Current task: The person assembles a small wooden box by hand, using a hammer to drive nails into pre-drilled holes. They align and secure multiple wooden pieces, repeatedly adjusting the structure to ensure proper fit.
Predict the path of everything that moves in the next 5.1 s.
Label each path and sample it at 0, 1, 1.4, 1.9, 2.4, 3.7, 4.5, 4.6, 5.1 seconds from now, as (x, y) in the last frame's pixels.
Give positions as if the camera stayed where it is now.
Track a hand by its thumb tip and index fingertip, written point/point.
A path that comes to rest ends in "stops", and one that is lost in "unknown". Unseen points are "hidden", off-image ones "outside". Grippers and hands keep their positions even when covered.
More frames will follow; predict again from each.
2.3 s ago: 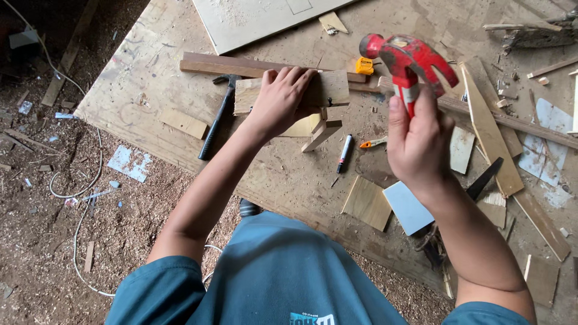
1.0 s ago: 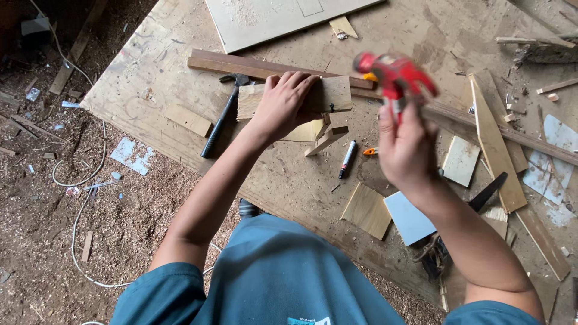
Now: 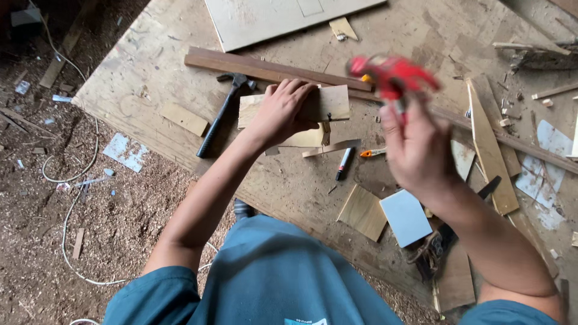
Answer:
red claw hammer: (397, 101) (378, 149) (380, 151) (381, 165) (348, 187) (389, 189) (333, 187) (339, 181) (354, 173)
small wooden box frame: (294, 110) (300, 120) (298, 124) (288, 126) (299, 124) (327, 135) (294, 139) stops
long narrow wooden side board: (331, 148) (329, 155) (337, 155) (329, 136) (337, 145) (334, 171) (303, 167) (304, 168) (311, 164)
square pale plywood panel: (305, 138) (313, 145) (317, 146) (299, 137) (303, 137) (331, 160) hidden hidden hidden
short pale wooden slat: hidden hidden hidden (279, 156) (280, 154) hidden (251, 139) stops
left hand: (314, 129)/(312, 85) (321, 133)/(318, 90) (321, 133)/(319, 91) (280, 117)/(272, 88) (293, 123)/(289, 88) (349, 155)/(365, 124) (315, 148)/(335, 129) (312, 145)/(332, 125) (307, 151)/(309, 124)
right hand: (384, 117)/(385, 113) (351, 151)/(366, 147) (357, 150)/(367, 152) (368, 150)/(376, 159) (345, 182)/(358, 174) (372, 179)/(383, 181) (317, 170)/(325, 175) (323, 173)/(328, 180) (333, 168)/(336, 177)

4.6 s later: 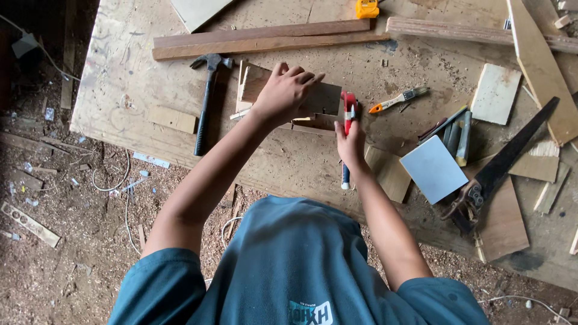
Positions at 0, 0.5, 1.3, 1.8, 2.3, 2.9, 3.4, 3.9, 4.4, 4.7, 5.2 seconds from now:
red claw hammer: (348, 134) (357, 127) (355, 127) (348, 114) stops
small wooden box frame: (291, 96) (287, 94) (287, 87) (275, 72) (289, 82) (288, 82) (291, 87) (291, 86) (296, 82) (287, 83) (288, 64)
long narrow wooden side board: (307, 128) (311, 125) (284, 116) (267, 116) (257, 121) (261, 126) (261, 108) (259, 107) (278, 118) stops
square pale plywood panel: hidden hidden (275, 103) (267, 91) hidden hidden hidden hidden hidden hidden hidden
short pale wooden slat: (241, 115) (244, 110) (247, 104) (241, 86) (266, 66) (265, 77) (268, 76) (268, 74) (265, 78) (254, 84) (260, 66)
left hand: (309, 101)/(324, 70) (300, 112)/(292, 80) (281, 145)/(277, 139) (226, 112)/(213, 107) (239, 83)/(231, 80) (240, 81)/(247, 83) (229, 83)/(253, 87) (249, 83)/(248, 77) (324, 111)/(312, 102) (308, 109)/(303, 116) (305, 101)/(303, 80)
right hand: (336, 123)/(343, 130) (340, 119)/(347, 128) (325, 111)/(335, 102) (292, 129)/(304, 125) (300, 124)/(317, 126) (295, 145)/(312, 136) (289, 142)/(307, 145) (286, 140)/(307, 144) (333, 114)/(346, 101) (329, 98)/(333, 85) (326, 81)/(315, 66)

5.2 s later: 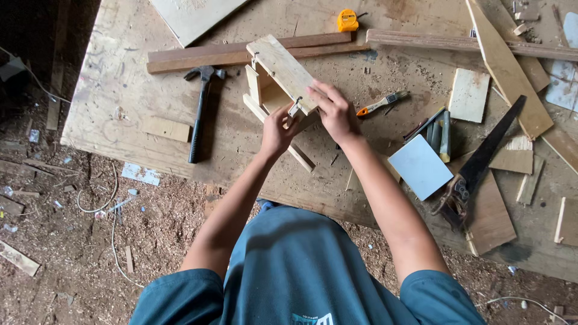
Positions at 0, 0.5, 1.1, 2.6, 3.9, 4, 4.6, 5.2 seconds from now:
red claw hammer: (341, 129) (341, 129) (341, 129) (341, 129) (387, 103) (377, 112) (358, 109) (339, 131)
small wooden box frame: (280, 83) (278, 93) (281, 104) (267, 111) (281, 99) stops
short pale wooden slat: (254, 86) (252, 90) (256, 96) (239, 108) hidden hidden hidden hidden
left hand: (299, 118)/(295, 98) (299, 128)/(296, 122) (300, 138)/(299, 128) (289, 151)/(285, 132) (287, 80)/(280, 79) (287, 78)/(280, 76) (282, 77)/(276, 74) (281, 81)/(275, 69)
right hand: (318, 99)/(308, 85) (311, 83)/(311, 98) (312, 99)/(314, 113) (299, 111)/(301, 121) (378, 111)/(374, 121) (368, 121)/(364, 130) (349, 128)/(352, 135) (335, 133)/(335, 140)

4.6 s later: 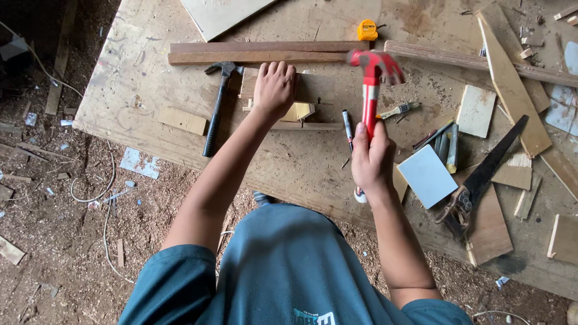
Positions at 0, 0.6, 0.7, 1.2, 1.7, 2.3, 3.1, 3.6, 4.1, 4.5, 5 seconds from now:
red claw hammer: (369, 113) (349, 132) (339, 138) (354, 129) (381, 104) (324, 136) (318, 137) (332, 125) (341, 114) (351, 129) (353, 133)
small wooden box frame: (289, 96) (289, 97) (283, 91) (278, 96) (275, 92) (267, 94) (265, 96) (268, 97) (272, 95) (274, 93) (283, 69)
long narrow wooden side board: (303, 126) (303, 126) (303, 126) (303, 126) (303, 126) (303, 126) (303, 126) (303, 126) (303, 126) (291, 123) (337, 73)
square pale plywood panel: (292, 113) (294, 115) (293, 111) (290, 114) (284, 111) (281, 115) (277, 115) (278, 114) (280, 110) (284, 112) (312, 76)
short pale wooden slat: hidden hidden (242, 105) (236, 110) (234, 105) (234, 106) (232, 109) (230, 111) (227, 107) (225, 106) (278, 112)
left hand: (296, 77)/(290, 73) (294, 81)/(289, 69) (294, 79)/(289, 73) (288, 77)/(283, 74) (286, 81)/(282, 74) (286, 82)/(282, 76) (285, 81)/(281, 75) (284, 82)/(280, 76) (290, 83)/(279, 75) (285, 107)/(283, 69) (273, 64)/(257, 35)
right hand: (359, 130)/(360, 137) (344, 134)/(343, 142) (333, 135)/(336, 145) (347, 138)/(348, 150) (362, 129)/(359, 137) (320, 138)/(327, 147) (320, 137)/(327, 144) (335, 133)/(339, 143) (337, 128)/(341, 138) (346, 134)/(353, 135) (342, 130)/(355, 124)

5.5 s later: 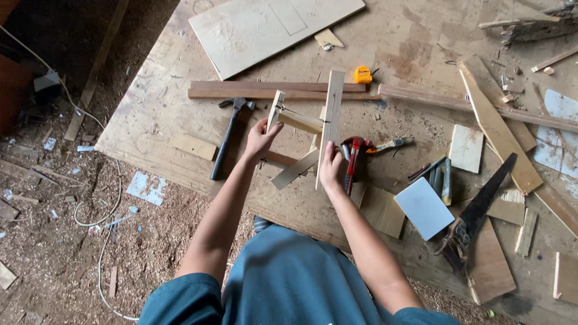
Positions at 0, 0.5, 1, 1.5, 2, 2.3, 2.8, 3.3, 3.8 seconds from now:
small wooden box frame: (291, 134) (290, 137) (286, 140) (291, 142) (291, 148) (289, 149) (285, 152) (289, 142) (298, 154)
long narrow wooden side board: (331, 126) (330, 128) (325, 137) (329, 138) (329, 141) (326, 128) (362, 135) (348, 138) (321, 179)
square pale plywood panel: (318, 135) (301, 138) (303, 154) (319, 144) (313, 145) (310, 142) (346, 144) stops
short pale wooden slat: (295, 169) (297, 171) (292, 174) (297, 175) (301, 181) (306, 183) (293, 186) (302, 173) (298, 187)
left hand: (282, 126)/(275, 121) (277, 127)/(266, 115) (311, 141)/(308, 122) (313, 135)/(309, 126) (311, 137)/(309, 126) (312, 142)/(307, 127) (305, 147)/(301, 143) (291, 138)/(298, 126) (302, 151)/(304, 136)
right hand: (330, 144)/(326, 158) (340, 140)/(338, 156) (333, 154)/(331, 167) (338, 151)/(335, 165) (333, 151)/(335, 170) (328, 155)/(342, 148) (348, 162)/(355, 164) (336, 164)/(345, 167) (327, 170)/(336, 158)

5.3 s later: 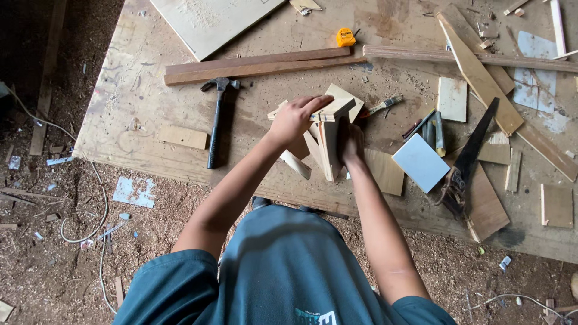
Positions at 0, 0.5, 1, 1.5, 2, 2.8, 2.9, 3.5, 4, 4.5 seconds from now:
small wooden box frame: (316, 131) (313, 131) (312, 130) (279, 106) (265, 121) (267, 124) (266, 125) (268, 130) (268, 127) (264, 127)
short pale wooden slat: (295, 164) (289, 164) (289, 166) (305, 143) (298, 136) (295, 141) (295, 143) (293, 144) (298, 137) (335, 128)
left hand: (310, 115)/(329, 97) (312, 120)/(327, 100) (308, 129)/(317, 98) (270, 105)/(258, 93) (261, 122)/(240, 110) (284, 152)/(286, 149) (285, 152)/(285, 147) (286, 157)/(284, 155) (287, 151)/(288, 149) (283, 151)/(288, 142)
right hand: (349, 114)/(333, 123) (356, 112)/(344, 119) (352, 110)/(333, 113) (313, 155)/(313, 160) (295, 151)/(291, 158) (295, 153)/(300, 164) (295, 154)/(300, 164) (297, 163)/(308, 154) (301, 156)/(305, 161) (330, 144)/(344, 144)

